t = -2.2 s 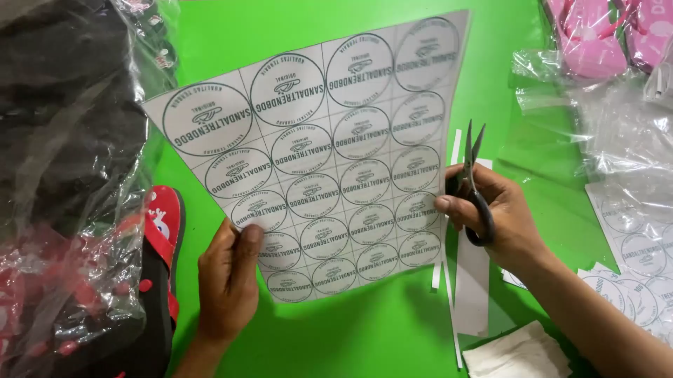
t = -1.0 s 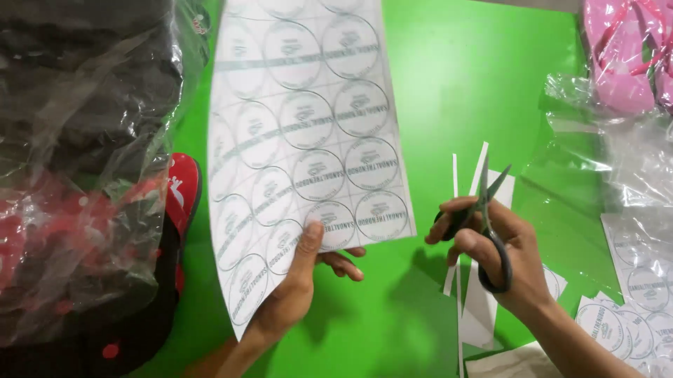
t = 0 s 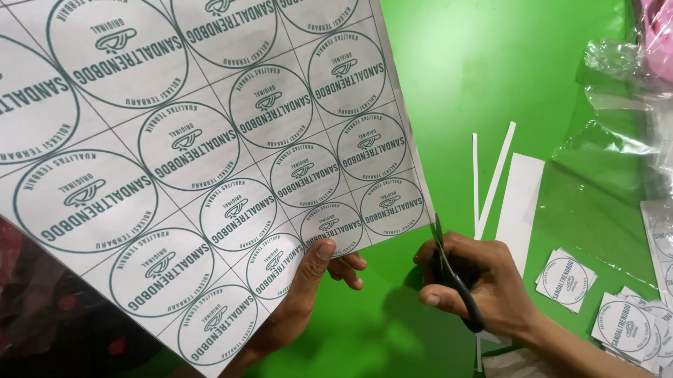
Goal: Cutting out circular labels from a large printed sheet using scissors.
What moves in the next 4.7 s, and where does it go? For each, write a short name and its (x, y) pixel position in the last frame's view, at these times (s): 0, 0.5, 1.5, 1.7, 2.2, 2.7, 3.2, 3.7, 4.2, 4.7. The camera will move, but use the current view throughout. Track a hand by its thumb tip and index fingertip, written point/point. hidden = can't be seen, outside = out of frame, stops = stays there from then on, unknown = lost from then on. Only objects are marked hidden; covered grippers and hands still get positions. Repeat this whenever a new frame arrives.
large printed sheet of circular labels: (233, 122) (250, 131) (250, 131) (248, 130) (250, 130) (250, 130) (258, 155) (258, 148) (257, 143) (259, 141)
black-handled scissors: (447, 271) (448, 271) (446, 268) (445, 266) (444, 263) (444, 262) (445, 264) (446, 262) stops
left hand: (327, 242)/(353, 255) (335, 245)/(359, 234) (335, 249)/(360, 242) (336, 250)/(361, 252) (337, 249)/(360, 240) (337, 250)/(362, 252) (339, 260)/(364, 260) (341, 255)/(363, 249) (339, 256)/(364, 257) (340, 251)/(363, 247)
right hand: (423, 297)/(420, 271) (425, 298)/(419, 270) (423, 291)/(419, 268) (423, 288)/(419, 270) (422, 286)/(423, 268) (422, 283)/(424, 270) (421, 286)/(423, 273) (421, 284)/(416, 256) (422, 281)/(418, 259) (420, 279)/(419, 261)

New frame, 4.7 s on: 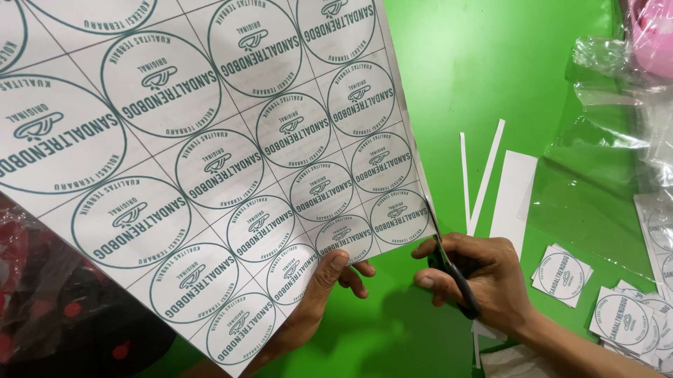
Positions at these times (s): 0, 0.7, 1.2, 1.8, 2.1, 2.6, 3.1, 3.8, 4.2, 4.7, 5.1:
large printed sheet of circular labels: (259, 142) (265, 150) (268, 156) (271, 165) (271, 164) (281, 172) (282, 176) (281, 172) (295, 186) stops
black-handled scissors: (443, 257) (443, 255) (443, 253) (441, 250) (441, 249) (444, 247) (446, 245) (444, 243) stops
left hand: (339, 251)/(362, 246) (344, 258)/(367, 250) (346, 263)/(369, 274) (346, 270)/(368, 281) (347, 269)/(368, 276) (350, 270)/(374, 265) (351, 272)/(376, 275) (352, 272)/(375, 274) (358, 279)/(378, 266) (362, 279)/(382, 299) (359, 278)/(375, 309)
right hand: (418, 279)/(417, 260) (417, 275)/(419, 264) (416, 275)/(421, 265) (413, 273)/(423, 270) (412, 271)/(427, 272) (415, 270)/(428, 268) (414, 268)/(431, 266) (415, 262)/(428, 264) (418, 264)/(429, 262) stops

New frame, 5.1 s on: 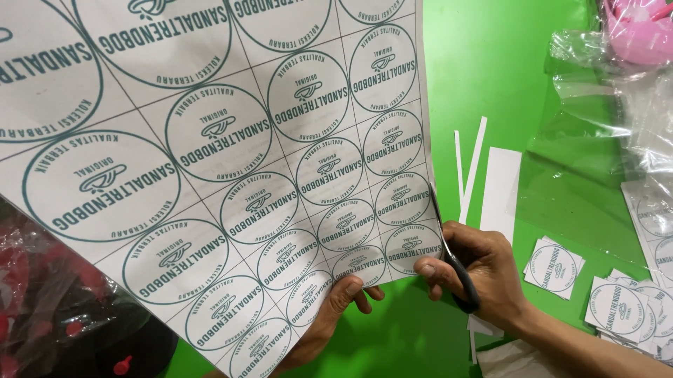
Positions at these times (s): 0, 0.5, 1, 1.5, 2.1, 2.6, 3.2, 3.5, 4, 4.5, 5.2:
large printed sheet of circular labels: (298, 183) (295, 168) (314, 173) (327, 175) (329, 177) (330, 193) (336, 188) (343, 188) (342, 205) (335, 202) (333, 196)
black-handled scissors: (445, 248) (447, 244) (462, 243) (471, 249) (465, 252) (466, 248) (472, 247) (474, 247) (477, 245) stops
left hand: (355, 279)/(367, 310) (355, 272)/(375, 288) (364, 266)/(377, 276) (366, 266)/(371, 283) (364, 270)/(366, 284) (357, 283)/(347, 300) (362, 282)/(351, 299) (369, 280)/(354, 304) (359, 289)/(350, 305) (354, 289)/(350, 302) (353, 284)/(350, 296)
right hand: (418, 266)/(425, 267) (419, 262)/(427, 264) (431, 261)/(437, 257) (443, 261)/(454, 267) (439, 261)/(445, 270) (442, 261)/(441, 260) (447, 261)/(442, 256) (448, 261)/(456, 273) (450, 254)/(447, 249) (451, 252)/(463, 267) (451, 249)/(451, 255)

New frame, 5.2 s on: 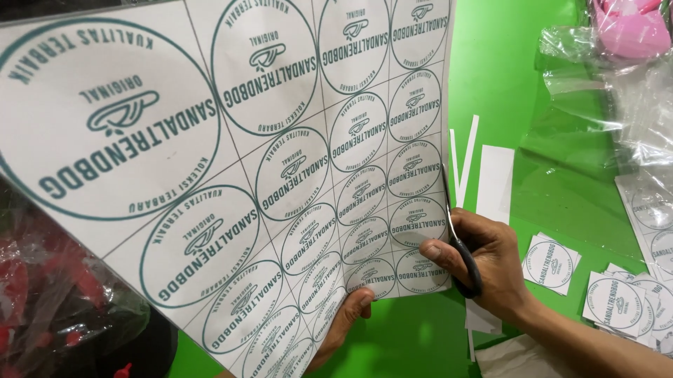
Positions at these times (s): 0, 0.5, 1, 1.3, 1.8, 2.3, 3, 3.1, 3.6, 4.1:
large printed sheet of circular labels: (336, 210) (353, 216) (352, 213) (351, 212) (372, 223) (367, 218) (372, 221) (371, 220) (369, 219) (405, 215)
black-handled scissors: (452, 231) (459, 224) (457, 223) (457, 221) (461, 218) (462, 215) (473, 214) (473, 214) (473, 213) (482, 212)
left hand: (370, 294)/(370, 306) (377, 300)/(374, 313) (378, 302)/(369, 314) (378, 298)/(367, 317) (385, 320)/(392, 305) (386, 313)/(391, 316) (377, 312)/(383, 314) (380, 311)/(381, 314) (376, 311)/(378, 303) (380, 312)/(357, 311)
right hand: (425, 245)/(432, 251) (432, 239)/(431, 230) (429, 236)/(462, 252) (428, 236)/(464, 253) (432, 232)/(433, 228) (433, 230)/(437, 231) (446, 227)/(440, 220) (445, 225)/(442, 222) (436, 224)/(443, 228) (452, 222)/(446, 216)

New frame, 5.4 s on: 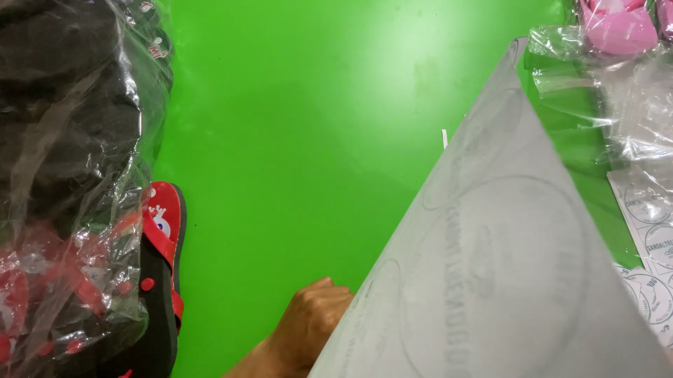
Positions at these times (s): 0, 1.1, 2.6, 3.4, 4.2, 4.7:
large printed sheet of circular labels: (489, 242) (355, 228) (352, 226) (353, 226) stops
left hand: (343, 318)/(332, 330) outside/(312, 351) (281, 250)/(286, 233) (282, 250)/(286, 228) (290, 252)/(299, 242) (290, 253)/(296, 231)
right hand: (468, 215)/(460, 228) (445, 223)/(451, 221) (439, 217)/(439, 214) (440, 215)/(461, 230) (446, 209)/(457, 222) (444, 211)/(459, 227)

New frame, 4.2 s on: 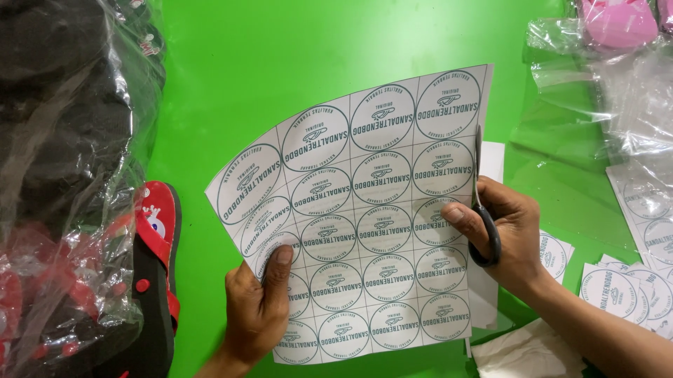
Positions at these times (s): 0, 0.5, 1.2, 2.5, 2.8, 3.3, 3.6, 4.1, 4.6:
large printed sheet of circular labels: (356, 228) (356, 228) (361, 235) (366, 237) (366, 237) (367, 238) stops
black-handled scissors: (478, 200) (477, 199) (484, 196) (491, 192) (491, 191) (491, 191) (498, 188) stops
left hand: (287, 252)/(296, 242) (287, 253)/(294, 231) (292, 256)/(296, 231) (297, 262)/(305, 255) (298, 262)/(305, 252) (299, 262)/(301, 273) (303, 265)/(308, 240) stops
right hand: (446, 207)/(456, 220) (444, 209)/(459, 225) (454, 202)/(462, 215) (460, 197)/(477, 215) (459, 197)/(487, 220) (458, 198)/(485, 221) (468, 192)/(471, 206) (468, 192)/(468, 203) (464, 193)/(484, 216)

